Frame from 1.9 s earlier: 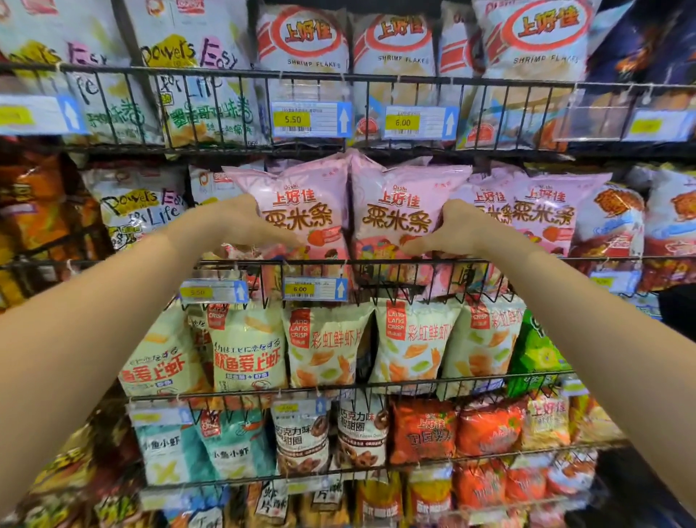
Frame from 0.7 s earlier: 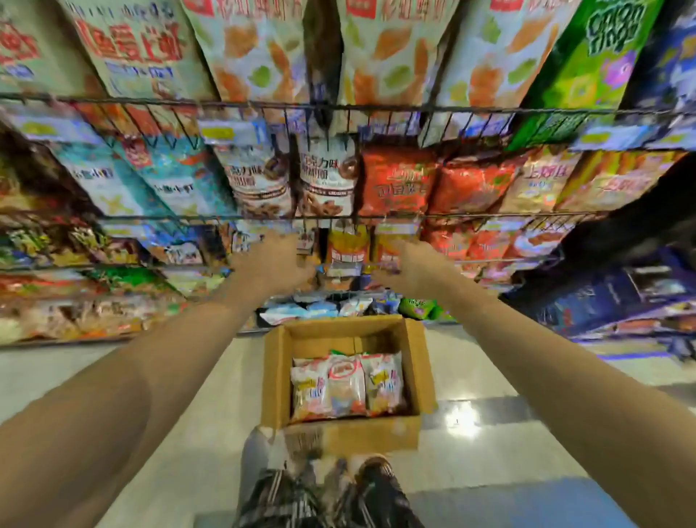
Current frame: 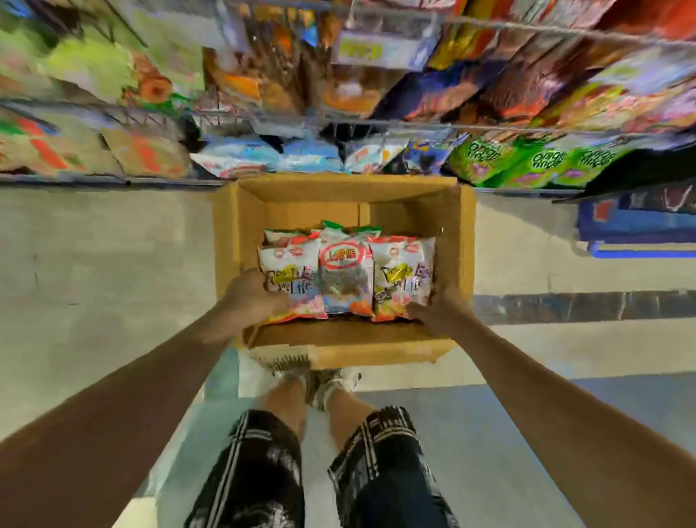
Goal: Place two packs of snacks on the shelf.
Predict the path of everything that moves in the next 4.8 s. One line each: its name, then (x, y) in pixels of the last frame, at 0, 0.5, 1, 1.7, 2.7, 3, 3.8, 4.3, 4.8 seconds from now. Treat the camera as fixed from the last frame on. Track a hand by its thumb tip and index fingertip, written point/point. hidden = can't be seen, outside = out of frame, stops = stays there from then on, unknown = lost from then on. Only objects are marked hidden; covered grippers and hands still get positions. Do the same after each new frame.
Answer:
white snack bag with red trim: (291, 280) (293, 277) (283, 267) hidden hidden hidden hidden hidden hidden
white snack bag with red trim: (401, 278) (400, 277) (439, 266) hidden hidden hidden hidden hidden hidden
left hand: (288, 297)/(272, 301) (301, 286)/(278, 276) (291, 283)/(260, 246) unknown
right hand: (414, 306)/(423, 290) (398, 281)/(418, 275) (454, 275)/(477, 265) unknown

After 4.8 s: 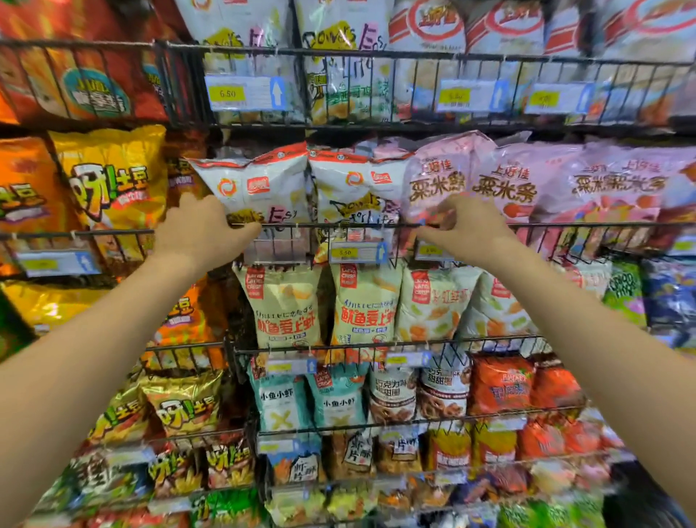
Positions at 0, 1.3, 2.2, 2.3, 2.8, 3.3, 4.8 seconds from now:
Oishi shrimp flakes bag: outside outside outside outside outside (492, 437) outside
Oishi shrimp flakes bag: hidden outside outside outside outside (559, 425) outside
left hand: (267, 220)/(231, 222) outside outside outside outside (503, 450)/(471, 430) outside
right hand: (415, 229)/(436, 221) outside outside outside outside (586, 449)/(579, 421) outside

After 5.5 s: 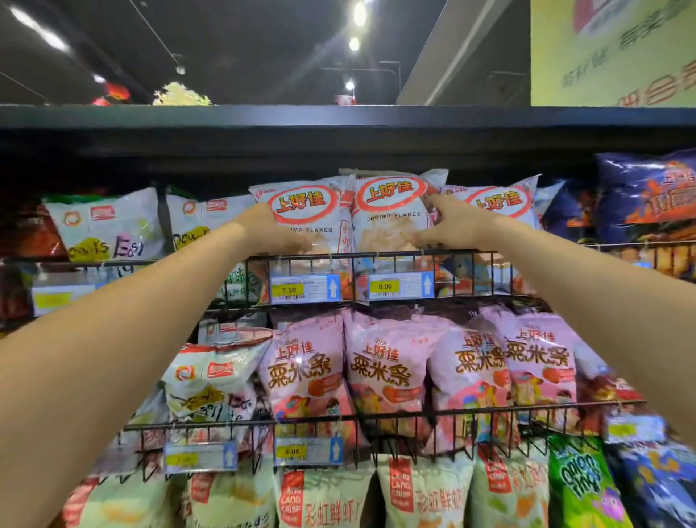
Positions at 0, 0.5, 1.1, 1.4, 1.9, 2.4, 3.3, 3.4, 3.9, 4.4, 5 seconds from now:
Oishi shrimp flakes bag: (391, 223) (401, 229) stops
white snack bag with green trim: outside outside outside outside outside outside outside outside outside outside (119, 445)
white snack bag with green trim: outside outside outside outside outside outside outside outside outside outside (314, 445)
left hand: (314, 247)/(300, 234) (308, 242)/(285, 231) (347, 342)/(312, 323) outside/(338, 501) outside outside outside outside outside outside (133, 441)/(100, 384)
right hand: (409, 238)/(417, 210) (418, 236)/(442, 232) (487, 334)/(505, 306) (506, 526)/(519, 483) outside outside outside outside outside outside (316, 470)/(372, 359)

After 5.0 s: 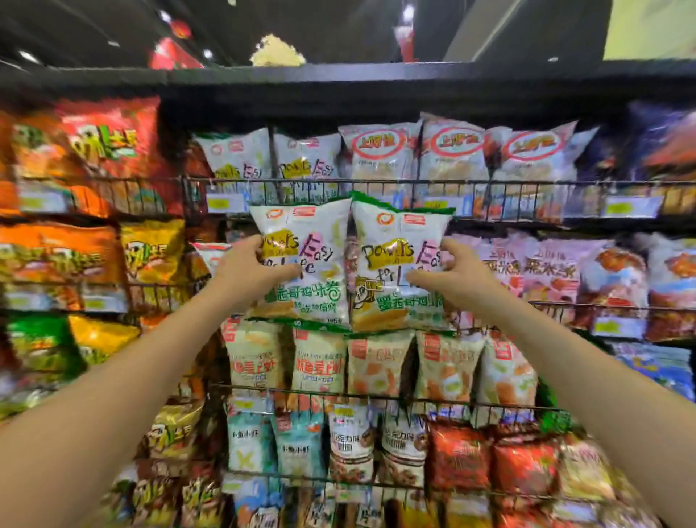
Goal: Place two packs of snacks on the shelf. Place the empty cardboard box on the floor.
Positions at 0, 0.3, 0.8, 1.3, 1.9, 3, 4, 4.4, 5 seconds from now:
white snack bag with green trim: (301, 261) (239, 188) (175, 106) (218, 142) (229, 163) (230, 163) hidden hidden hidden
white snack bag with green trim: (398, 265) (366, 186) (278, 102) (279, 138) (282, 161) (302, 162) hidden hidden hidden
left hand: (306, 262)/(275, 243) (244, 197)/(224, 188) (191, 127)/(169, 118) (233, 157)/(217, 149) (241, 174)/(219, 166) (301, 235)/(276, 237) (360, 502)/(340, 504) outside outside
right hand: (400, 271)/(426, 243) (369, 202)/(398, 180) (300, 139)/(331, 117) (299, 160)/(321, 140) (303, 172)/(321, 166) (424, 248)/(449, 223) (473, 527)/(491, 503) outside outside

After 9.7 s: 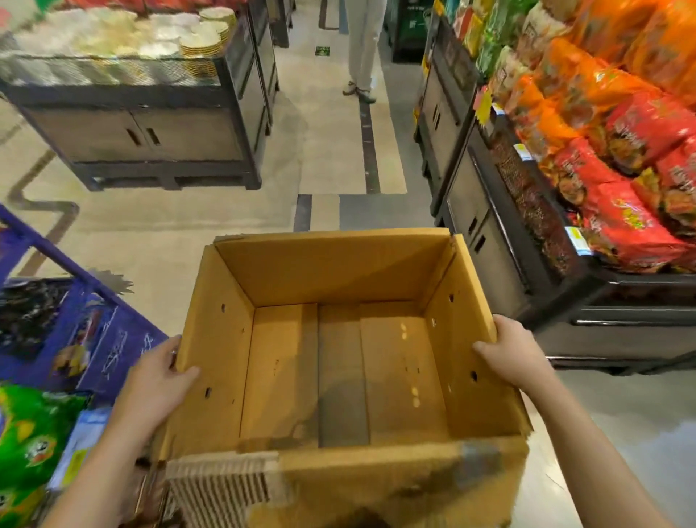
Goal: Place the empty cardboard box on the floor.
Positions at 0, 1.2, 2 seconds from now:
open brown cardboard box: (343, 376) (363, 112) (393, 218)
left hand: (198, 370)/(197, 343) (311, 79)/(310, 72) (385, 180)/(393, 179)
right hand: (466, 338)/(474, 323) (431, 126)/(439, 127) (398, 261)/(402, 271)

